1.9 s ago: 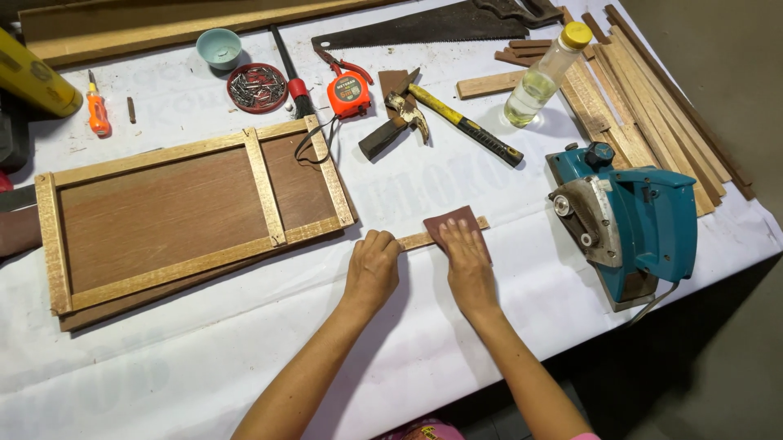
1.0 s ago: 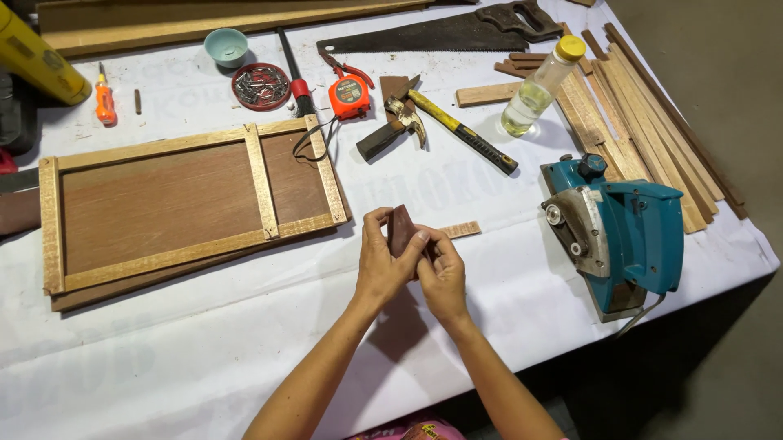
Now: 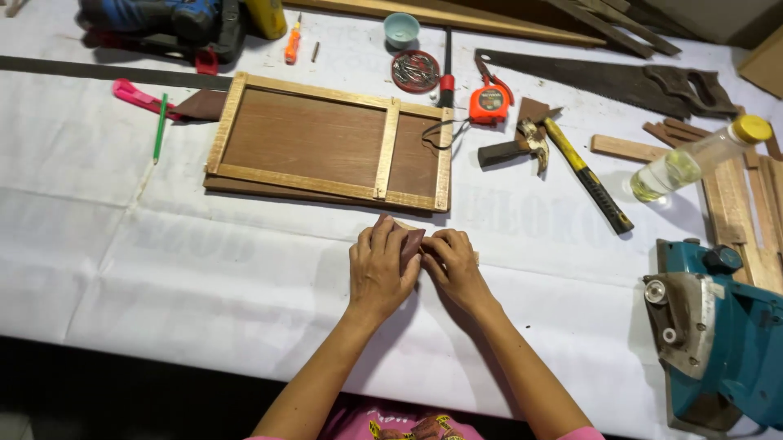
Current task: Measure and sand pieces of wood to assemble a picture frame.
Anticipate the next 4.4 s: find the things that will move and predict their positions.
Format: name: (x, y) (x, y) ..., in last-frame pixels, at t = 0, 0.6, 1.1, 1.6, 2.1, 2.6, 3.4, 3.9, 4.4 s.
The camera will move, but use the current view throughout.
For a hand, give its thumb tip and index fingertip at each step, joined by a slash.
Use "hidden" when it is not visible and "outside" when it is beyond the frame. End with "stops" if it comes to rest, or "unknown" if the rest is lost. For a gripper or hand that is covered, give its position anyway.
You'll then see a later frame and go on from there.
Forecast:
folded reddish-brown sandpaper: (401, 242) (397, 230) (355, 218) (359, 221) (380, 220) (401, 221) (371, 220) (399, 224) (389, 226)
short light wood strip: (429, 242) (389, 229) (403, 229) (404, 228) (402, 227) (398, 223) (402, 227) stops
left hand: (416, 259)/(405, 229) (419, 247)/(406, 234) (377, 229)/(365, 222) (378, 233)/(372, 223) (400, 234)/(392, 223) (419, 234)/(411, 222) (395, 235)/(387, 223) (420, 240)/(411, 223) (410, 244)/(401, 229)
right hand: (422, 259)/(423, 243) (422, 242)/(418, 231) (428, 239)/(421, 225) (426, 238)/(421, 225) (425, 236)/(421, 224) (424, 234)/(422, 223) (425, 237)/(421, 226) (431, 237)/(425, 228) (428, 238)/(424, 231)

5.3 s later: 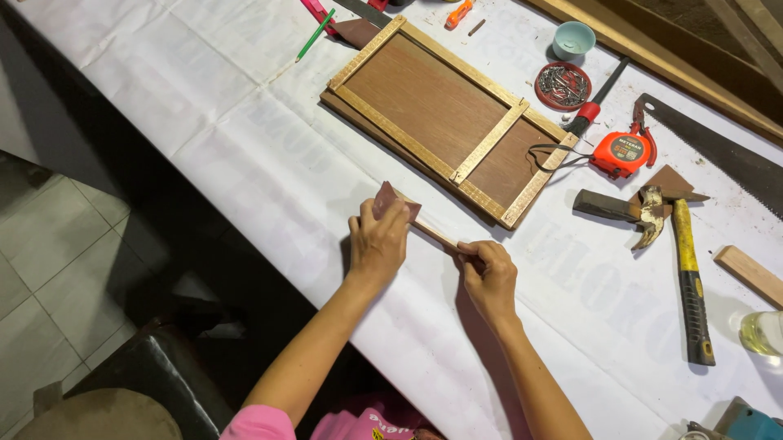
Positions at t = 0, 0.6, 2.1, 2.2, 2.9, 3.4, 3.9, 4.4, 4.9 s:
folded reddish-brown sandpaper: (394, 204) (418, 214) (409, 213) (386, 197) (386, 194) (384, 195) (387, 191) (373, 192) (411, 208)
left hand: (408, 227)/(409, 211) (431, 240)/(433, 227) (419, 235)/(422, 222) (401, 218)/(401, 207) (400, 215)/(400, 203) (397, 216)/(397, 205) (401, 207)/(400, 195) (385, 209)/(388, 198) (419, 229)/(423, 217)
right hand: (463, 257)/(461, 249) (453, 252)/(453, 238) (453, 252)/(454, 243) (453, 252)/(454, 243) (459, 253)/(458, 250) (458, 254)/(457, 252) (453, 248)/(452, 231) stops

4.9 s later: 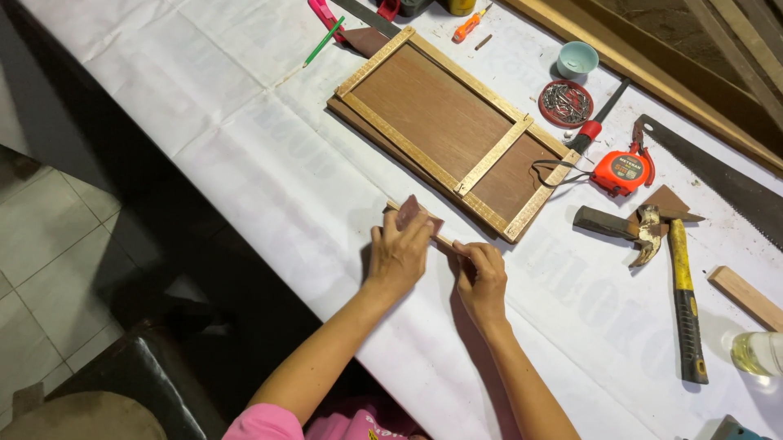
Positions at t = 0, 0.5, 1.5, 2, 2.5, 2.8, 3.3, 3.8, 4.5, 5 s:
folded reddish-brown sandpaper: (417, 216) (433, 236) (380, 204) (434, 231) (399, 200) (404, 208) (425, 227) (365, 197) (386, 224) (377, 231)
short light wood strip: (434, 236) (435, 235) (430, 236) (434, 228) (431, 231) (430, 232) (429, 230) (415, 226) (419, 238) (413, 238)
left hand: (425, 238)/(429, 226) (442, 257)/(445, 244) (393, 221)/(394, 212) (446, 254)/(449, 244) (412, 223)/(414, 216) (414, 228)/(417, 221) (431, 251)/(436, 238) (380, 204)/(378, 189) (400, 244)/(373, 176) (391, 243)/(366, 189)
right hand: (457, 259)/(457, 245) (458, 259)/(458, 243) (453, 262)/(453, 242) (453, 257)/(456, 244) (447, 261)/(450, 240) (446, 259)/(448, 238) (441, 258)/(448, 241) (435, 256)/(443, 238) (426, 251)/(433, 237) (424, 252)/(428, 235)

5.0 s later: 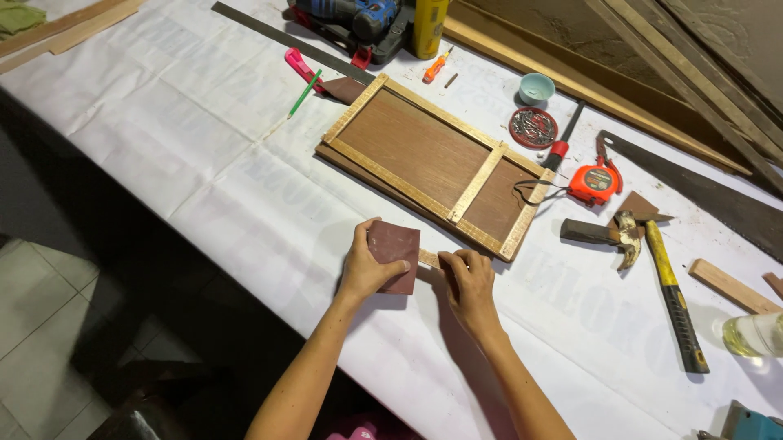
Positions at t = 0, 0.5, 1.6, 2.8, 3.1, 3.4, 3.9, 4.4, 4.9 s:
folded reddish-brown sandpaper: (393, 257) (348, 248) (213, 196) (139, 103) (130, 87) (124, 83) stops
short light wood strip: (428, 259) (385, 236) (250, 178) (167, 84) (155, 68) (149, 63) (147, 62) (144, 59) (142, 47)
left hand: (409, 267)/(376, 218) (362, 253)/(321, 221) (217, 193)/(174, 174) (134, 93)/(101, 83) (125, 76)/(90, 68) (118, 67)/(89, 63) (120, 68)/(85, 55) (122, 70)/(90, 60) (119, 67)/(94, 56)
right hand: (441, 271)/(442, 254) (396, 248)/(387, 231) (233, 169)/(215, 156) (129, 50)/(112, 38) (116, 30)/(102, 20) (115, 25)/(96, 11) (111, 23)/(94, 10) (116, 28)/(97, 14) (114, 34)/(97, 16)

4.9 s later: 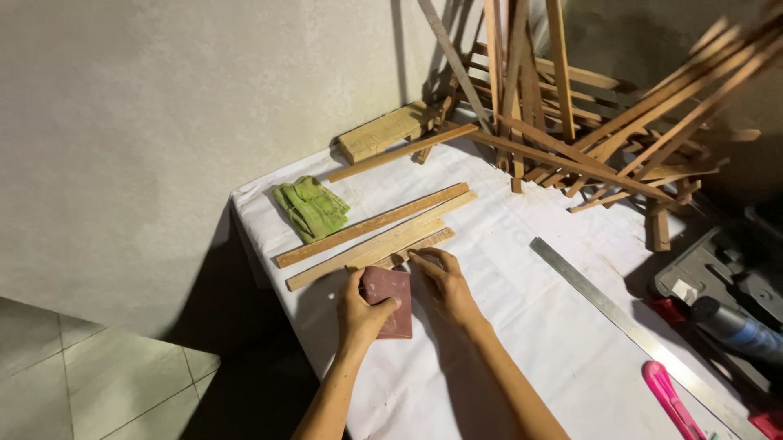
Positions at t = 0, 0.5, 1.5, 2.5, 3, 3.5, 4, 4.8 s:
folded reddish-brown sandpaper: (387, 301) (446, 337) (600, 316) (569, 326) stops
short light wood strip: (410, 252) (395, 264) stops
left hand: (398, 303)/(368, 270) (457, 338)/(439, 300) (610, 309)/(605, 282) (624, 426)/(627, 404) outside outside outside outside
right hand: (418, 279)/(411, 254) (469, 347)/(482, 317) (620, 337)/(648, 318) outside/(648, 426) outside outside outside outside

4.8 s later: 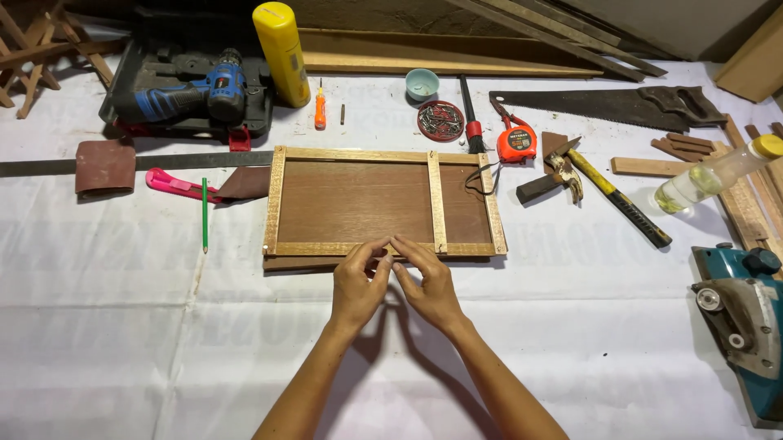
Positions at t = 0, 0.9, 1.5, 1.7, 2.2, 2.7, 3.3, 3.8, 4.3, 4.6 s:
orange tape measure: (516, 144) (512, 147) (517, 156) (527, 146) (490, 152) (376, 269) (357, 290) (340, 292) (329, 284) hidden
left hand: (388, 256)/(387, 238) (517, 160)/(518, 141) (512, 164)/(517, 133) (517, 155)/(526, 121) (493, 175)/(483, 116) (382, 285)/(364, 247) (359, 310)/(342, 270) (332, 306)/(321, 270) (223, 292)/(217, 272) (77, 289)/(66, 271)
right hand: (392, 266)/(392, 239) (521, 168)/(528, 146) (520, 162)/(538, 142) (527, 155)/(550, 132) (496, 171)/(516, 126) (386, 283)/(390, 241) (364, 303)/(368, 262) (335, 297)/(330, 265) (218, 287)/(201, 261) (64, 290)/(27, 266)

